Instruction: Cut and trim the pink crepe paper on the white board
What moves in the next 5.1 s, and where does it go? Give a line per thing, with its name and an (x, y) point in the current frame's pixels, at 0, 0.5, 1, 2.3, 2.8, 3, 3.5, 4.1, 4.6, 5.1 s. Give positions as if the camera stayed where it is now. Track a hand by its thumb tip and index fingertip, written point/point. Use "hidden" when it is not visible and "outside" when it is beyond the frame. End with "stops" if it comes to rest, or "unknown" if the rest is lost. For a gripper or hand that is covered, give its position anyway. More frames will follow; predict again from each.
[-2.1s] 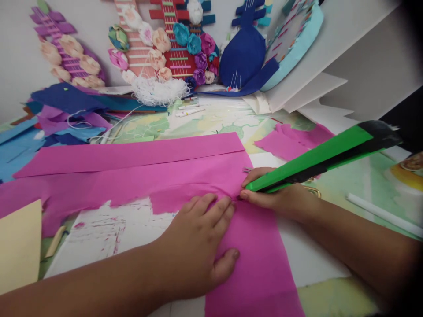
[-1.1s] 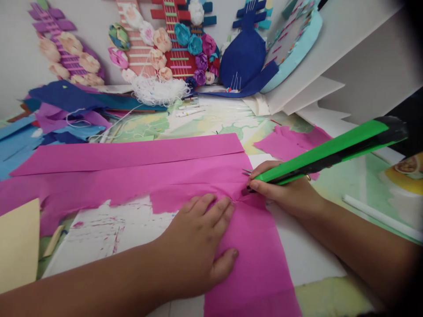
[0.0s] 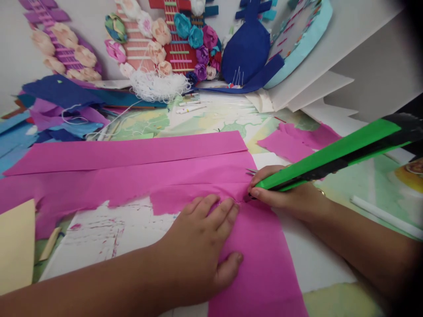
green and black utility knife: (330, 158) (334, 155) (334, 158) (323, 149) (221, 209) (218, 204) (212, 195) (358, 178) (350, 185) (327, 193)
left hand: (242, 252)/(239, 209) (241, 253)/(239, 209) (240, 253)/(239, 209) (250, 291)/(239, 276) outside/(272, 266) outside/(272, 274) outside/(275, 284) (262, 270)/(250, 228) (265, 282)/(251, 233) (264, 280)/(251, 233)
right hand: (249, 191)/(250, 189) (253, 190)/(254, 187) (249, 193)/(253, 189) (265, 178)/(264, 177) (185, 167)/(184, 186) unknown

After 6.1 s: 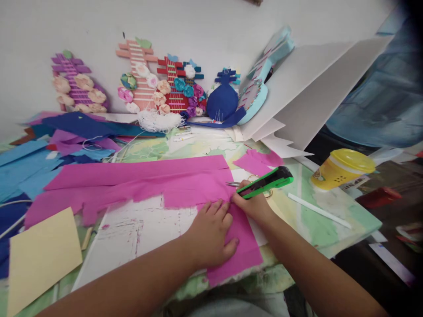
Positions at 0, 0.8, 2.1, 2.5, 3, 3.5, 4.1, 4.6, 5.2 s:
green and black utility knife: (264, 183) (262, 181) (264, 178) (262, 178) (257, 178) (258, 177) (258, 174) (253, 176) (257, 179)

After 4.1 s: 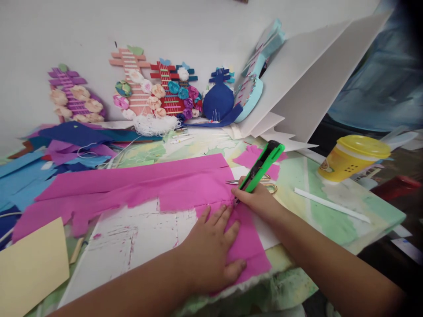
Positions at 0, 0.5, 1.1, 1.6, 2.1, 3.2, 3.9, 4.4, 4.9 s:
green and black utility knife: (259, 169) (254, 171) (258, 175) (261, 179) (266, 172) (269, 214) (226, 212) (224, 214) (287, 194)
right hand: (233, 189)/(242, 195) (230, 194)/(238, 198) (229, 195)/(237, 196) (228, 197)/(238, 199) (235, 188)/(244, 194) (250, 183)/(250, 177) (232, 193)/(227, 181) (230, 193)/(225, 181) (244, 179)/(241, 175)

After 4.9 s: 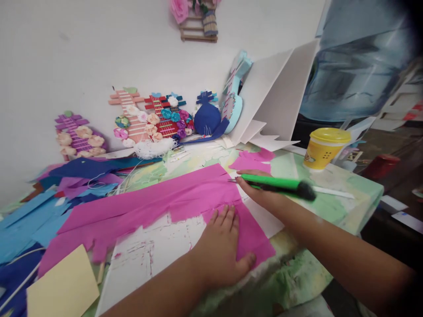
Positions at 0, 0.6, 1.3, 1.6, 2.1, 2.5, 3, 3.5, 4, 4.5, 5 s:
green and black utility knife: (276, 184) (264, 170) (263, 169) (261, 167) (247, 169) (240, 171) (243, 170) (241, 172) (242, 172) (247, 175) (268, 172)
left hand: (256, 257)/(239, 214) (262, 270)/(251, 229) (261, 267)/(252, 229) (261, 268)/(251, 227) (261, 270)/(250, 231) (262, 268)/(248, 227) stops
right hand: (239, 178)/(236, 176) (233, 197)/(241, 195) (232, 196)/(241, 195) (232, 191)/(242, 192) (232, 194)/(242, 195) (229, 197)/(238, 198) (228, 191)/(237, 196) (229, 196)/(237, 201) (229, 191)/(239, 197) (231, 201)/(242, 205) (238, 196)/(246, 201)

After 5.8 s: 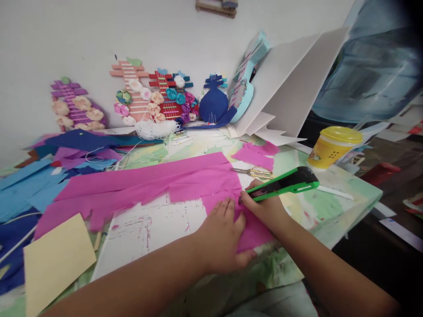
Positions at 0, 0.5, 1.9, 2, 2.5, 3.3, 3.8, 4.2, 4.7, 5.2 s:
green and black utility knife: (281, 186) (284, 182) (285, 180) (284, 181) (283, 184) (268, 180) (274, 176) (268, 179) (273, 179) (275, 179)
left hand: (254, 257)/(243, 212) (255, 256)/(243, 213) (251, 243)/(236, 209) stops

